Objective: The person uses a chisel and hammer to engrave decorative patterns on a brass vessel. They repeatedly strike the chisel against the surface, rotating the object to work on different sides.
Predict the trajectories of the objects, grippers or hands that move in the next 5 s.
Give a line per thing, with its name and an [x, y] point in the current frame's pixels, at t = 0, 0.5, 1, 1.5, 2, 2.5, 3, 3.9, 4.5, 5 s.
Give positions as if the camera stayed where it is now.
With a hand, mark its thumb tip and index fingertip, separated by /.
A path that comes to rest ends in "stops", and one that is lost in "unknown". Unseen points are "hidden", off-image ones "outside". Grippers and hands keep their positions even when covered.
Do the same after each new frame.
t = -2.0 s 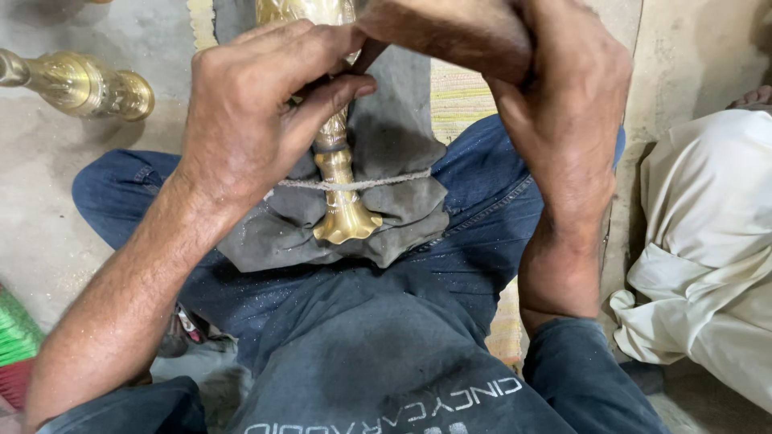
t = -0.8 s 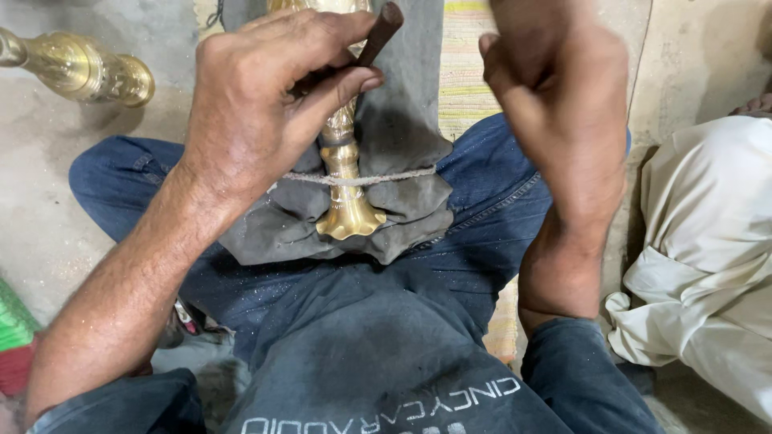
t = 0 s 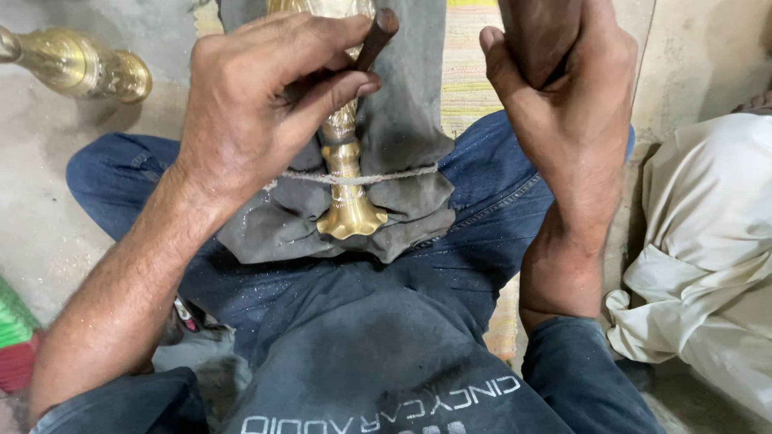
metal chisel: [367, 57] [364, 57] [371, 53] [368, 51] [355, 57] [352, 70] [286, 37] [244, 44] [260, 42] [265, 40]
wooden mallet block: [539, 34] [458, 34] [478, 31] [541, 24] [485, 19] [456, 30] [433, 2] outside outside outside
engraved brass vase: [340, 121] [340, 121] [340, 121] [340, 121] [340, 121] [340, 121] [340, 121] [305, 74] [333, 83] [333, 83]
left hand: [362, 90]/[354, 33] [366, 89]/[355, 38] [368, 84]/[364, 27] [363, 82]/[361, 36] [352, 90]/[346, 33] [348, 94]/[348, 53] [285, 64]/[276, 49] [281, 64]/[226, 15] [292, 54]/[257, 25] [285, 51]/[253, 32]
right hand: [496, 54]/[534, 42] [486, 52]/[531, 15] [515, 63]/outside [501, 53]/[545, 32] [480, 55]/[519, 24] [500, 54]/outside [439, 48]/outside [340, 14]/outside outside outside

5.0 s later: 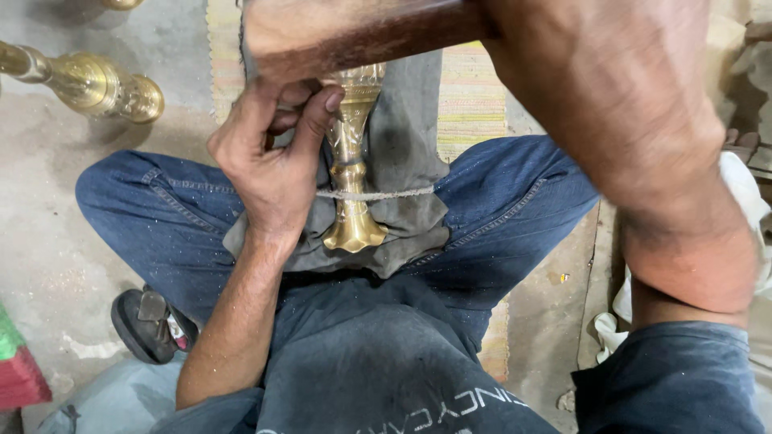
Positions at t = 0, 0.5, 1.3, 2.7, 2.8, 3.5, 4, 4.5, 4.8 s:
metal chisel: [316, 84] [309, 82] [329, 95] [338, 106] [338, 107] [351, 109] hidden hidden hidden
wooden mallet block: [386, 30] [446, 17] [387, 43] [385, 62] [358, 55] [402, 57] [412, 82] [413, 100] [418, 80]
left hand: [329, 93]/[308, 79] [332, 99]/[305, 70] [344, 102]/[320, 88] [354, 109]/[326, 92] [356, 112]/[331, 98] [369, 119]/[345, 102] [382, 124]/[358, 112] [386, 140]/[368, 130] [384, 132]/[369, 122]
right hand: [504, 30]/[513, 6] [488, 31]/[501, 13] [499, 48]/[510, 27] [491, 57]/[503, 43] [494, 60]/[503, 42] [519, 77]/[519, 62] [520, 96]/[533, 80] [537, 110]/[532, 59] [510, 119]/[545, 72]

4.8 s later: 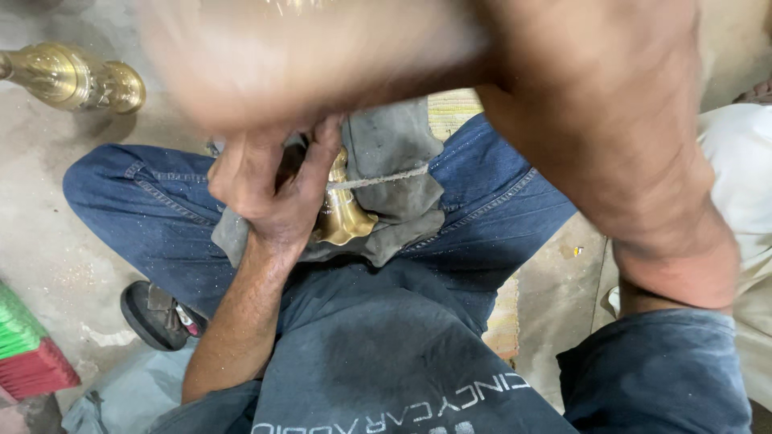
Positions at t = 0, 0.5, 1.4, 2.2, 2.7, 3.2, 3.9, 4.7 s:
metal chisel: hidden [101, 126] [240, 80] [255, 65] [265, 69] [264, 65] stops
wooden mallet block: [344, 51] [319, 9] [358, 13] outside [344, 20] [365, 17] [442, 19] [373, 19]
engraved brass vase: [338, 166] [282, 105] [303, 123] stops
left hand: [328, 116]/[303, 106] [131, 122]/[94, 102] [269, 110]/[227, 59] [281, 97]/[244, 48] [288, 95]/[255, 53] [291, 92]/[258, 56] [278, 91]/[245, 42] [276, 87]/[246, 49]
right hand: [467, 95]/[507, 30] [258, 80]/outside [419, 53]/outside [468, 36]/outside [441, 32]/[457, 9] [468, 54]/[472, 17] [438, 49]/[462, 29] [441, 58]/outside

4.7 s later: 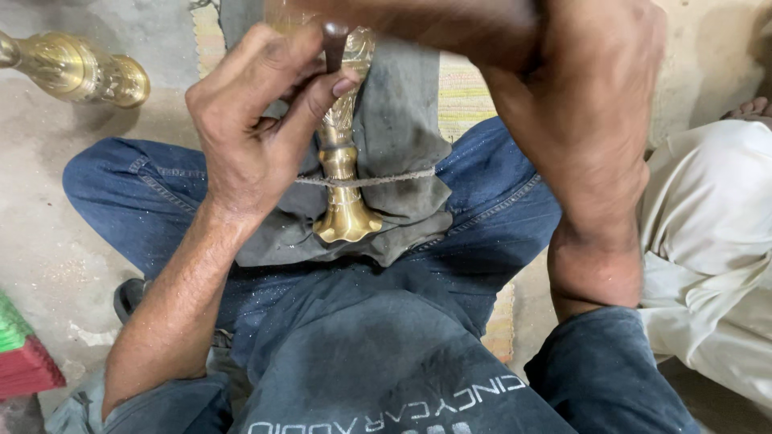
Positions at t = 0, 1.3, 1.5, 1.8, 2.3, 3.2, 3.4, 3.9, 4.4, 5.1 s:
metal chisel: [334, 57] [332, 47] [331, 45] [329, 46] [340, 76] [374, 68] [357, 64] [352, 69] [374, 80] hidden
wooden mallet block: [446, 22] [531, 15] [524, 7] [495, 6] [432, 30] [458, 29] [504, 24] [448, 24] [511, 10] [446, 47]
left hand: [344, 82]/[326, 45] [354, 74]/[330, 19] [345, 75]/[323, 32] [344, 76]/[319, 29] [358, 94]/[342, 64] [381, 85]/[367, 52] [369, 86]/[341, 56] [363, 87]/[337, 62] [395, 81]/[364, 53] [359, 100]/[338, 100]
right hand: [504, 61]/[519, 6] [511, 32]/[540, 11] [538, 45]/[539, 11] [532, 43]/[539, 18] [522, 60]/[532, 12] [533, 57]/[556, 11] [546, 57]/[565, 27] [568, 39]/[581, 26] [600, 39]/outside [606, 33]/outside

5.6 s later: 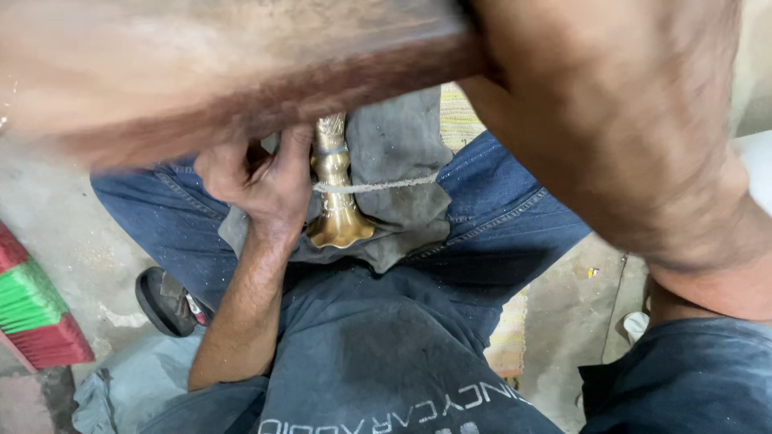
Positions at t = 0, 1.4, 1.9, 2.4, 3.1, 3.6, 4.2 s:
wooden mallet block: [277, 66] [353, 62] [317, 70] [317, 58] [368, 101] [445, 59] [427, 69]
left hand: [300, 121]/[261, 107] [311, 100]/[285, 105] [288, 109]/[279, 109] [306, 91]/[282, 93] [332, 127]/[318, 117] [347, 114]/[337, 102] [343, 113]/[318, 104]
right hand: [510, 67]/[516, 25] [537, 80]/[527, 38] [549, 77]/[539, 34] [551, 66]/[540, 19] [587, 58]/[585, 6] [609, 55]/outside [600, 67]/[607, 11]

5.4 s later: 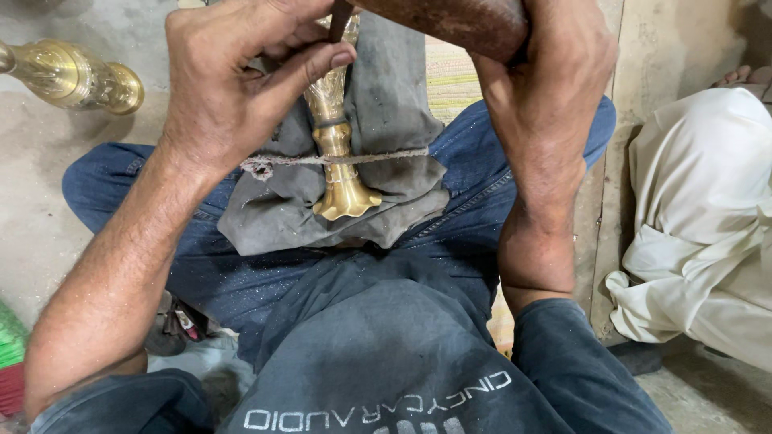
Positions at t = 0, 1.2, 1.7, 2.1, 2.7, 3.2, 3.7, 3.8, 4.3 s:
metal chisel: [339, 24] [342, 31] [338, 36] [336, 42] [341, 44] [357, 39] [323, 58] [323, 52] [331, 68]
wooden mallet block: [458, 22] [529, 29] [490, 25] [521, 40] [446, 35] [499, 33] [518, 39] [517, 38] [510, 47]
left hand: [336, 56]/[330, 2] [331, 67]/[329, 13] [325, 73]/[325, 27] [325, 75]/[323, 30] [331, 72]/[329, 31] [329, 78]/[336, 26] [315, 77]/[319, 38] [315, 75]/[320, 39] [319, 89]/[321, 52]
right hand: [484, 39]/[515, 9] [483, 23]/[523, 16] [486, 40]/[522, 31] [490, 55]/[521, 13] [497, 41]/[527, 35] [491, 48]/[532, 3] [491, 55]/outside [487, 53]/outside [474, 32]/[510, 15]

